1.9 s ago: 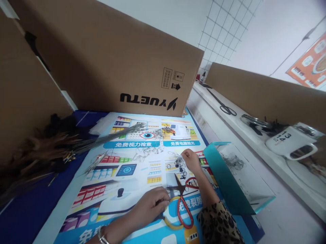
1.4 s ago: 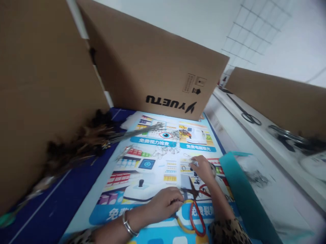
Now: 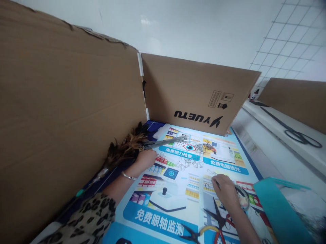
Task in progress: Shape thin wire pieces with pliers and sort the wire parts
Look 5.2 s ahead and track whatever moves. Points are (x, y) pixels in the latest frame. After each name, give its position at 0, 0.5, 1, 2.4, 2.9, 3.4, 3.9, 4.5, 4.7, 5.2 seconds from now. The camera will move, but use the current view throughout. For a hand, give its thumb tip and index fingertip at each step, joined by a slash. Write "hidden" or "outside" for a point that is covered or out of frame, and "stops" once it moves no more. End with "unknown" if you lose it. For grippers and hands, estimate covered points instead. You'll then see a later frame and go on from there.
small dark feather: hidden hidden (142, 148) (143, 159) (148, 166) (150, 166) (145, 164) (144, 166) (146, 165) (147, 164)
left hand: (158, 156)/(155, 158) (158, 158)/(156, 158) (147, 153)/(146, 152) (145, 159)/(148, 161) (149, 168)/(153, 169) (149, 169)/(152, 170) (147, 167)/(151, 169) (147, 167)/(150, 166) (148, 168)/(151, 167) (148, 168)/(151, 171)
right hand: (215, 181)/(213, 180) (215, 181)/(213, 182) (215, 182)/(213, 183) (213, 181)/(212, 182) (203, 184)/(201, 184) (154, 170)/(152, 165) (144, 164)/(144, 163) (145, 162)/(144, 164) (147, 163)/(146, 164) (147, 163)/(148, 159)

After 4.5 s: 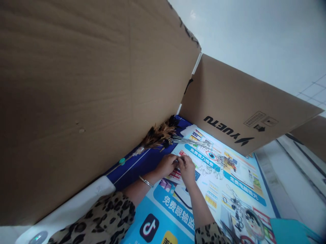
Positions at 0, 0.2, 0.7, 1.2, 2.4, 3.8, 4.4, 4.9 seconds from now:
small dark feather: (178, 161) (179, 160) (179, 159) (181, 161) (183, 158) (186, 161) (192, 159) (193, 160)
left hand: (179, 163)/(181, 162) (179, 163)/(182, 163) (179, 164)/(180, 167) (181, 164)/(184, 164) (182, 163)/(185, 157) (179, 157)/(180, 158) (179, 160)/(180, 160) (178, 171)/(177, 170)
right hand: (181, 158)/(179, 159) (182, 160)/(179, 160) (182, 159)/(182, 156) (183, 159)/(181, 159) (186, 161)/(183, 160) (196, 157)/(193, 157) (201, 156)/(198, 155) (202, 157)/(199, 155)

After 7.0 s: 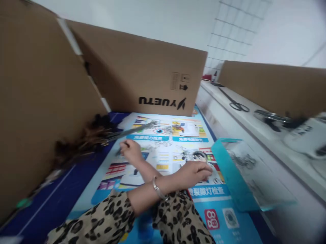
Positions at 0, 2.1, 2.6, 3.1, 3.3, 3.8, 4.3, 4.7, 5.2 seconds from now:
small dark feather: (119, 152) (106, 156) (110, 151) (110, 154) (110, 152) (112, 151) (111, 155) (113, 152) (111, 153)
right hand: (121, 144)/(119, 145) (107, 156)/(106, 157) (110, 151)/(112, 154) (109, 153)/(110, 156) (110, 150)/(110, 153) (113, 149)/(114, 151) (111, 154)/(113, 155) (111, 154)/(115, 155) (109, 153)/(109, 152)

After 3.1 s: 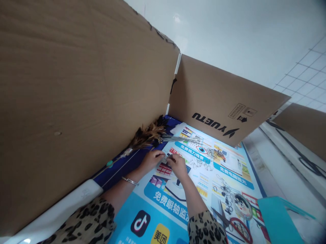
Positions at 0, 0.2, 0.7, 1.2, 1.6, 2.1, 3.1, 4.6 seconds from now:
left hand: (164, 155)/(166, 155) (165, 161)/(166, 161) (166, 163)/(165, 164) (168, 162)/(171, 156) (167, 160)/(172, 159) (169, 161)/(170, 163) (169, 159)/(172, 156) (161, 150)/(164, 150)

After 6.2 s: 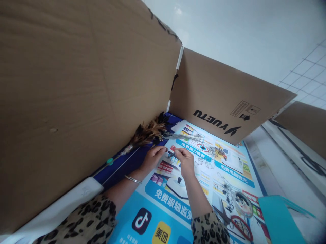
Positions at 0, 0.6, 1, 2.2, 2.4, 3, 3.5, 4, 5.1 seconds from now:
small dark feather: (171, 152) (172, 154) (173, 155) (176, 155) (180, 153) (188, 153) (166, 157) (163, 159) (171, 155)
left hand: (165, 150)/(168, 150) (171, 158)/(173, 160) (172, 158)/(173, 163) (172, 161)/(174, 160) (171, 159)/(173, 160) (172, 162)/(174, 163) (160, 148)/(163, 148) (159, 147)/(162, 148) (171, 158)/(173, 160)
right hand: (177, 151)/(175, 150) (178, 151)/(174, 151) (179, 154)/(174, 151) (184, 148)/(181, 150) (188, 147)/(186, 149) (192, 146)/(188, 147) (172, 154)/(169, 154) (165, 157)/(161, 158) (176, 152)/(174, 151)

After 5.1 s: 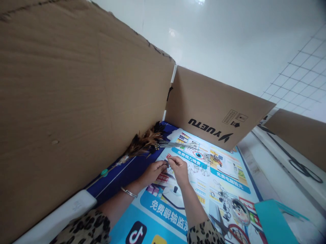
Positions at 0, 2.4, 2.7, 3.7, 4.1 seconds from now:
small dark feather: (167, 163) (162, 173) (178, 186) (174, 195) (177, 195)
left hand: (166, 166)/(168, 168) (167, 166)/(169, 169) (175, 185)/(176, 189) (176, 200)/(182, 196) (178, 198)/(182, 196)
right hand: (171, 160)/(169, 159) (164, 177)/(161, 174) (183, 192)/(181, 186) (183, 198)/(179, 194) (182, 197)/(180, 194)

